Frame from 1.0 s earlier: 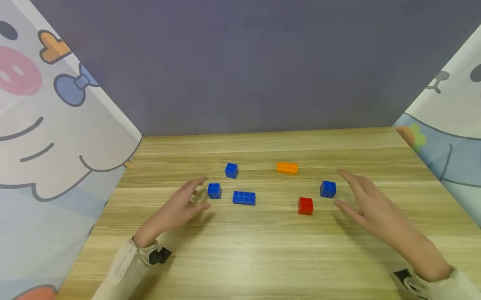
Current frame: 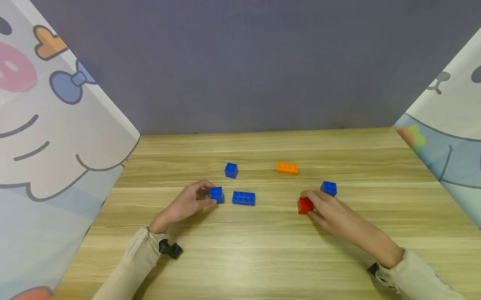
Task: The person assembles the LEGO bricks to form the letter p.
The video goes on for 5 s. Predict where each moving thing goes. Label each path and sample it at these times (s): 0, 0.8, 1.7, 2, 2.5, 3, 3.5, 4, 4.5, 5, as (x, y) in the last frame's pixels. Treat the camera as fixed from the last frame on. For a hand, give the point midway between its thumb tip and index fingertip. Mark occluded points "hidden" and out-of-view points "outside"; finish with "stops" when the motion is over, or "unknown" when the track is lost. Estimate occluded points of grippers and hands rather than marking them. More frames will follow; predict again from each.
small blue square brick: (217, 195) (240, 203) (273, 214) (276, 214) (279, 218) stops
red square brick: (305, 206) (305, 205) (298, 193) (290, 196) (285, 207) (282, 211) stops
left hand: (214, 199) (237, 207) (272, 220) (275, 220) stops
right hand: (308, 208) (306, 206) (301, 196) (292, 200) (284, 213) (281, 215) stops

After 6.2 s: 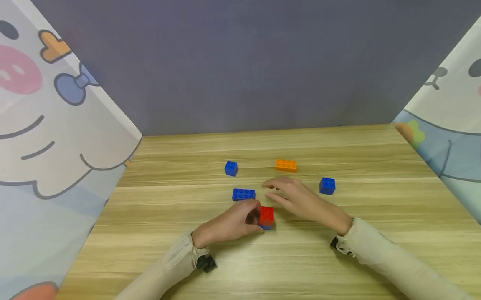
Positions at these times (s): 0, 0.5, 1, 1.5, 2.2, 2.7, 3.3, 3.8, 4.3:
small blue square brick: (267, 227) (264, 228) (264, 228) (264, 228) (249, 213) (241, 215) stops
red square brick: (266, 216) (263, 217) (263, 216) (264, 217) (248, 200) (239, 203) (239, 206) (239, 210) (240, 210)
long blue brick: (243, 194) (243, 194) (243, 194) (253, 190) (275, 183) (264, 189) (251, 195) (246, 198) (243, 197)
left hand: (263, 229) (261, 229) (263, 227) (261, 230) (248, 214) (238, 218) stops
right hand: (264, 194) (247, 195) (244, 196) (255, 193) (280, 188) (270, 196) (255, 199) (251, 205) (247, 204)

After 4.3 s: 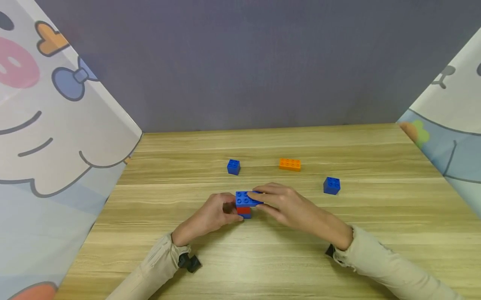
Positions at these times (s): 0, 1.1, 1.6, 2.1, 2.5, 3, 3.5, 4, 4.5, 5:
right hand: (252, 205) (252, 205) (253, 205) (254, 205) (253, 204) (253, 206) (255, 201) (284, 193) (312, 185) (330, 178)

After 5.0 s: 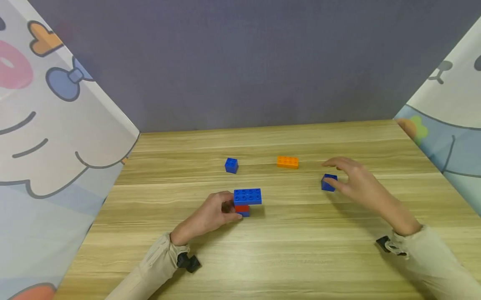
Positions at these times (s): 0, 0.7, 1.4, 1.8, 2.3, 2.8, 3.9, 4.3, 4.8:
small blue square brick: (244, 214) (238, 206) (243, 211) (248, 216) (248, 216) (249, 216) (256, 209) stops
red square brick: (242, 208) (234, 200) (241, 203) (246, 211) (246, 211) (247, 210) (256, 203) stops
long blue brick: (247, 197) (238, 187) (246, 191) (253, 199) (253, 199) (253, 199) (261, 193) stops
small blue square brick: (329, 182) (328, 182) (325, 180) (312, 181) (299, 179) (288, 183) (256, 182) (252, 184) (252, 186)
left hand: (239, 218) (233, 208) (238, 214) (244, 218) (246, 217) (244, 210) (254, 204) stops
right hand: (327, 175) (334, 184) (331, 183) (318, 182) (305, 181) (295, 185) (261, 185) (257, 187) (255, 187)

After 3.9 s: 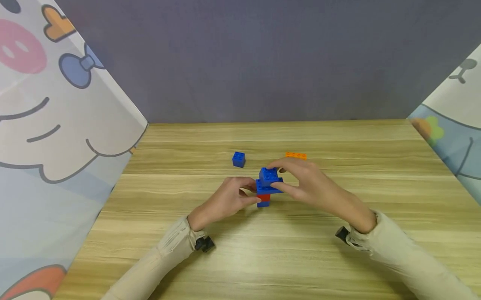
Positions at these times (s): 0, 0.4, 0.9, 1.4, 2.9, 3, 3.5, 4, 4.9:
small blue square brick: (263, 204) (263, 204) (264, 204) (264, 204) (264, 204) (264, 204) (263, 206) (252, 206) (250, 207)
red square brick: (264, 198) (263, 198) (264, 198) (264, 197) (264, 198) (263, 198) (262, 200) (252, 201) (249, 201)
long blue brick: (269, 188) (271, 188) (271, 188) (271, 187) (271, 187) (271, 187) (272, 189) (261, 190) (259, 191)
small blue square brick: (268, 177) (264, 179) (264, 180) (264, 180) (264, 182) (263, 182) (263, 182) (251, 182) (248, 183)
left hand: (262, 200) (262, 199) (262, 199) (263, 199) (262, 200) (262, 201) (261, 203) (251, 204) (248, 204)
right hand: (270, 181) (266, 182) (264, 182) (264, 183) (263, 186) (263, 185) (265, 162) (254, 149) (233, 156)

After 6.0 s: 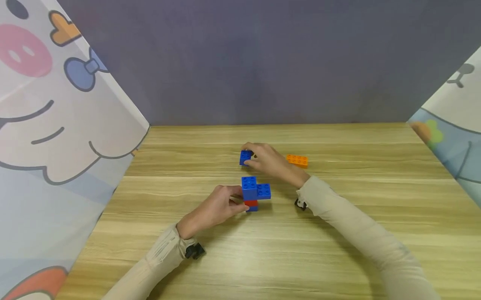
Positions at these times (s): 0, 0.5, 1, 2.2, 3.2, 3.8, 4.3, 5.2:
small blue square brick: (246, 157) (258, 156) (268, 161) (269, 184) stops
left hand: (249, 207) (250, 207) (250, 207) (253, 197) stops
right hand: (241, 157) (253, 156) (264, 161) (266, 189) (266, 187) (283, 172) (299, 161) (301, 171)

